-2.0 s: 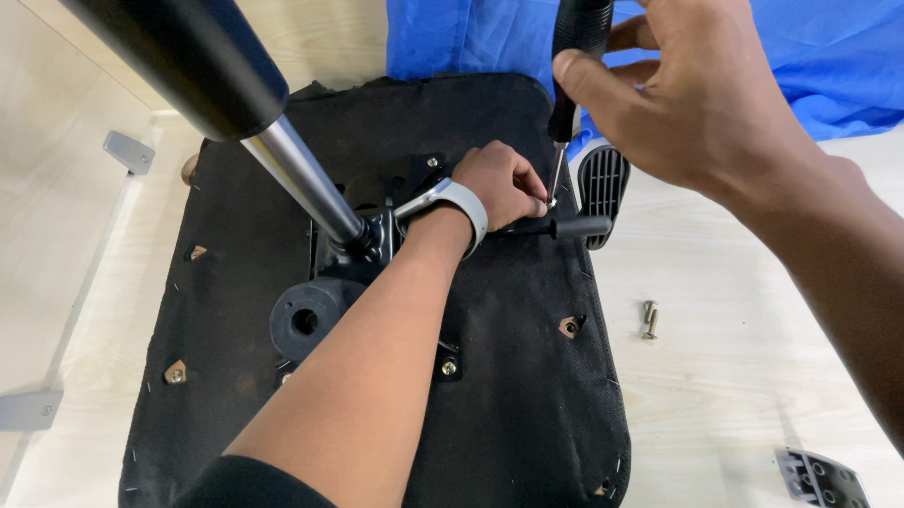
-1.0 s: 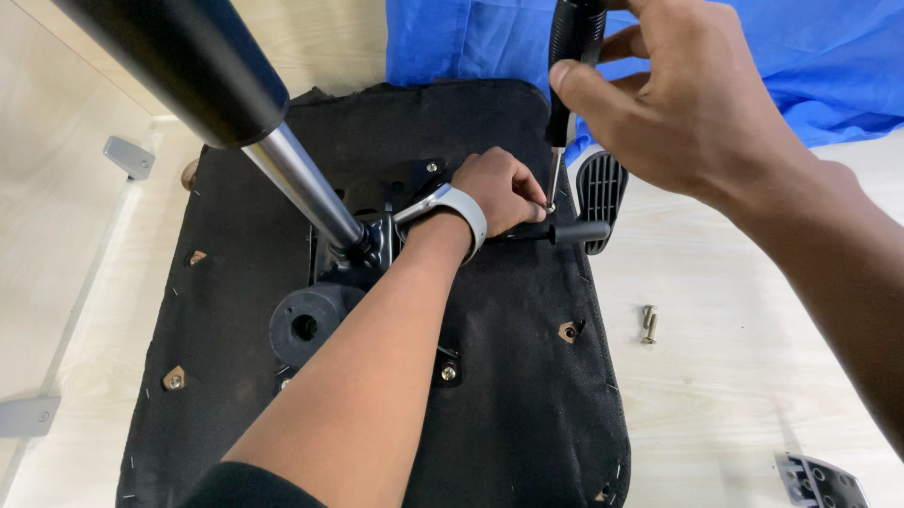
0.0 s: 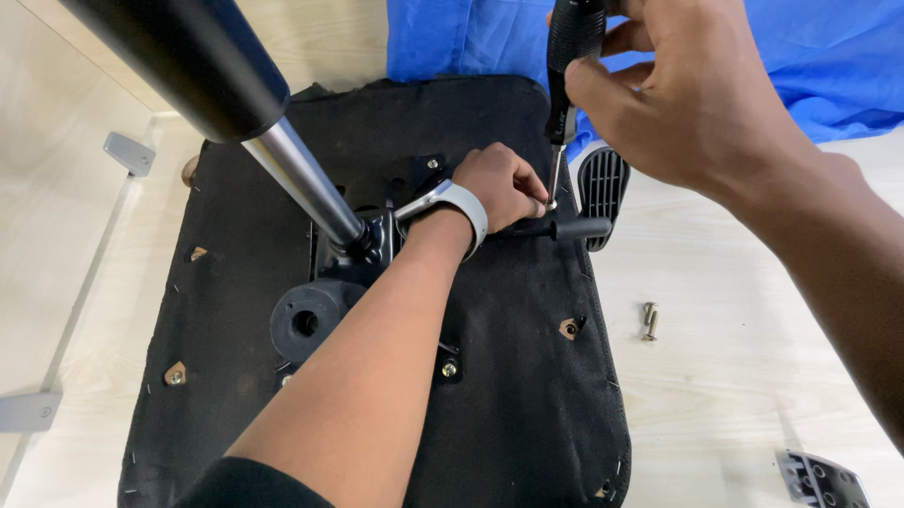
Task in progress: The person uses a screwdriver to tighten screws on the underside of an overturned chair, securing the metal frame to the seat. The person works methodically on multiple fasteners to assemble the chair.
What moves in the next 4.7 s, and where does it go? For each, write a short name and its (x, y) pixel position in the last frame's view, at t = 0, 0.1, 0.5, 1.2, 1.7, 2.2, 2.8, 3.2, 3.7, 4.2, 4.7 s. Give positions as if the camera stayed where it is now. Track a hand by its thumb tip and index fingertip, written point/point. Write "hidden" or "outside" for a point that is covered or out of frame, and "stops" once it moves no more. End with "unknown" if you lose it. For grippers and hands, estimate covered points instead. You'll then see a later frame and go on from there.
left hand: (541, 211)/(542, 200) (541, 210)/(542, 199) (539, 212)/(541, 188) (537, 214)/(539, 169) (537, 215)/(537, 170) (536, 215)/(540, 171) (537, 214)/(543, 188) (539, 213)/(541, 199) stops
right hand: (577, 61)/(571, 23) (564, 80)/(575, 16) (551, 65)/(570, 3) (586, 59)/outside (566, 51)/outside (574, 66)/(577, 1) (574, 47)/outside (559, 67)/outside (571, 60)/outside (568, 65)/(566, 1) (558, 62)/(553, 1)

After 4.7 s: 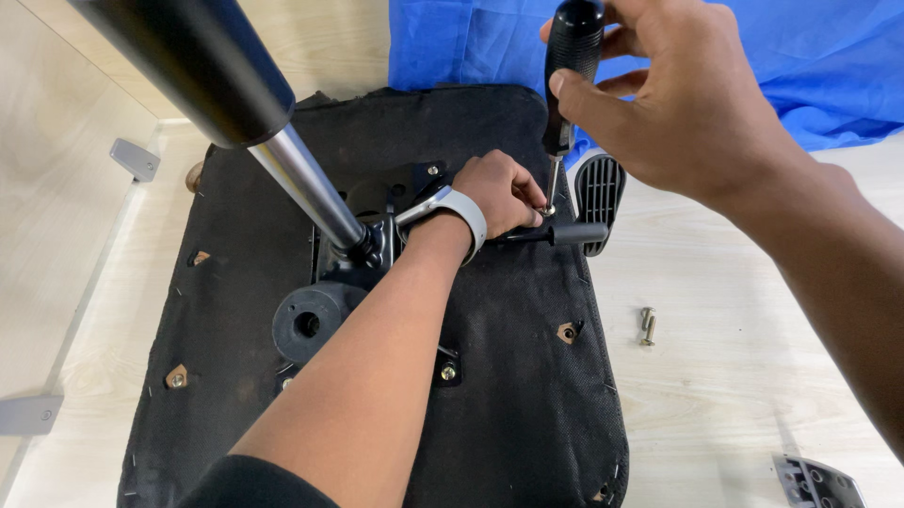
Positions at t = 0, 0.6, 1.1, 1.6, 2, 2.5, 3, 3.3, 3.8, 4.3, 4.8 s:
black-handled screwdriver: (562, 104) (571, 103) (572, 100) (566, 112) (571, 112) (584, 120) (582, 128) (592, 126) (588, 129) (605, 132) (627, 130)
silver screw: (548, 210) (547, 211) (545, 209) (550, 210) (553, 211) (558, 209) (560, 211) (558, 210) (559, 210) (567, 213) (576, 213)
right hand: (555, 72)/(550, 15) (554, 72)/(558, 5) (598, 62)/(571, 10) (554, 85)/(534, 27) (575, 85)/(553, 24) (558, 105)/(566, 47) (584, 112)/(557, 62) (576, 120)/(573, 67) (574, 113)/(562, 69) (600, 116)/(575, 65) (626, 117)/(599, 50)

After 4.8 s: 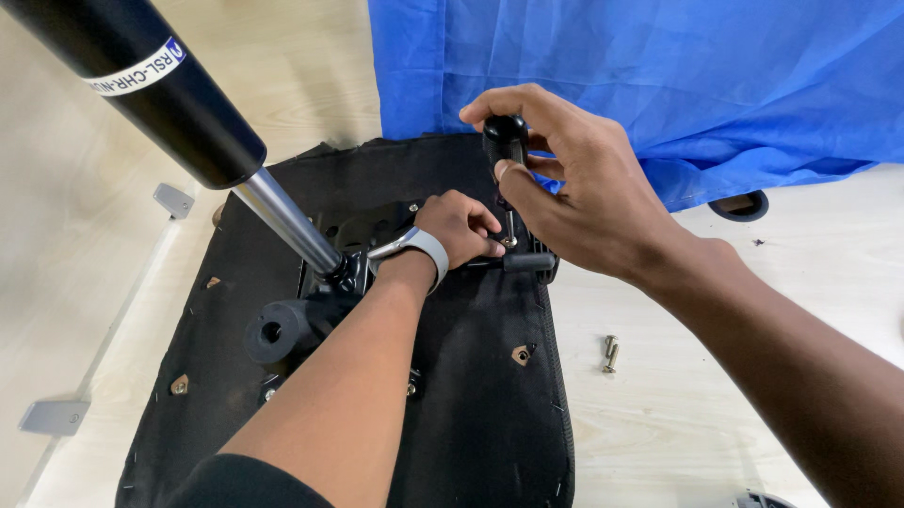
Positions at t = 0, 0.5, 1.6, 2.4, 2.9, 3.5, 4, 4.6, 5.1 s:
black-handled screwdriver: (507, 174) (513, 177) (520, 167) (513, 159) (513, 156) (516, 161) (514, 161) (512, 165) (523, 164)
right hand: (506, 163)/(475, 115) (484, 174)/(472, 137) (497, 162)/(485, 117) (516, 151)/(488, 99) (520, 145)/(489, 88) (496, 159)/(486, 108) (516, 154)/(485, 102) (502, 149)/(481, 109) (506, 158)/(493, 101)

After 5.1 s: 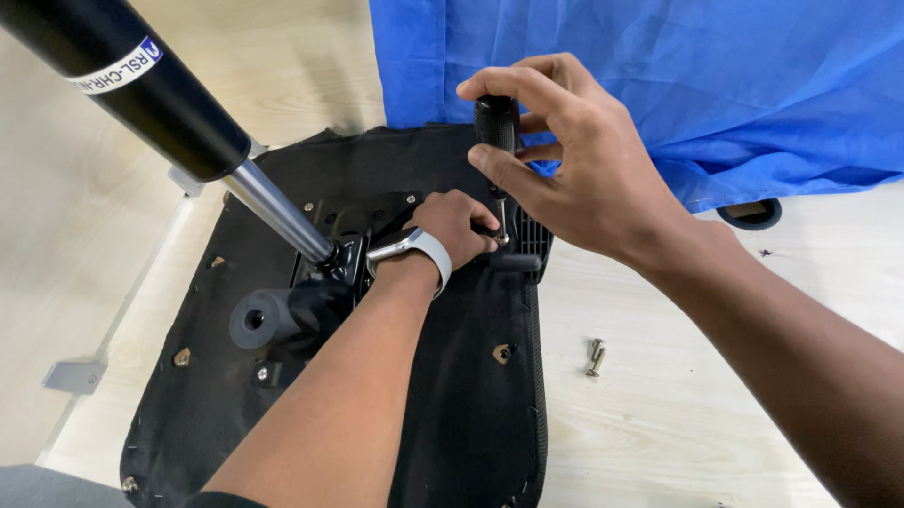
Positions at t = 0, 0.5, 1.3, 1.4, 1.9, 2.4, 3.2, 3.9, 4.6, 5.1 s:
right hand: (482, 155)/(469, 96) (490, 138)/(461, 74) (500, 143)/(470, 94) (508, 140)/(476, 80) (480, 160)/(475, 106) (496, 142)/(473, 107) (494, 140)/(474, 112) (508, 129)/(480, 79) (508, 132)/(476, 72) (474, 138)/(467, 93)

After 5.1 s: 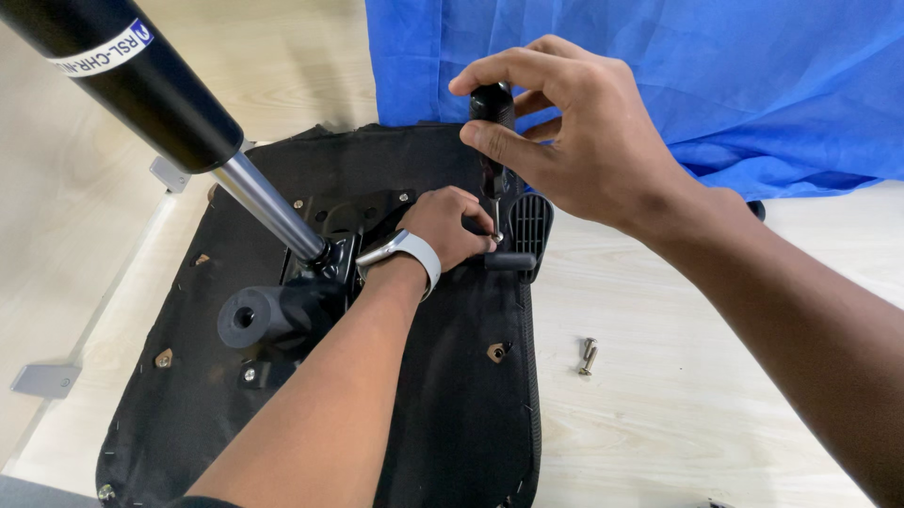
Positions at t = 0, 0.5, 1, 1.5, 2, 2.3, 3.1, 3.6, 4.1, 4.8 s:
right hand: (469, 133)/(463, 88) (506, 116)/(472, 80) (479, 123)/(463, 83) (509, 113)/(471, 71) (485, 110)/(461, 72) (489, 118)/(466, 79) (501, 109)/(472, 68) (483, 127)/(473, 65) (501, 108)/(460, 72) (481, 117)/(456, 66)

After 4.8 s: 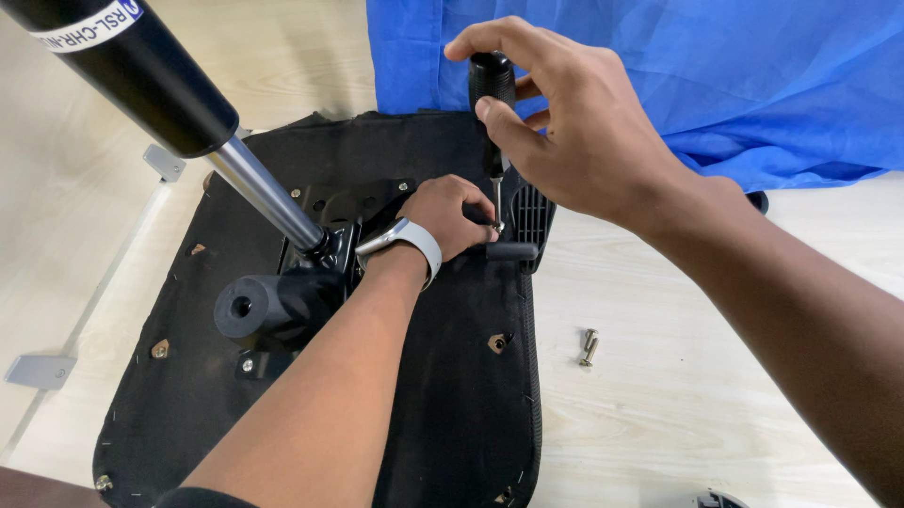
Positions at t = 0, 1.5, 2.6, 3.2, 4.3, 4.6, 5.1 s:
right hand: (482, 103)/(457, 50) (467, 111)/(464, 69) (474, 109)/(450, 50) (466, 107)/(472, 53) (477, 106)/(450, 43) (494, 112)/(455, 53) (474, 105)/(455, 51)

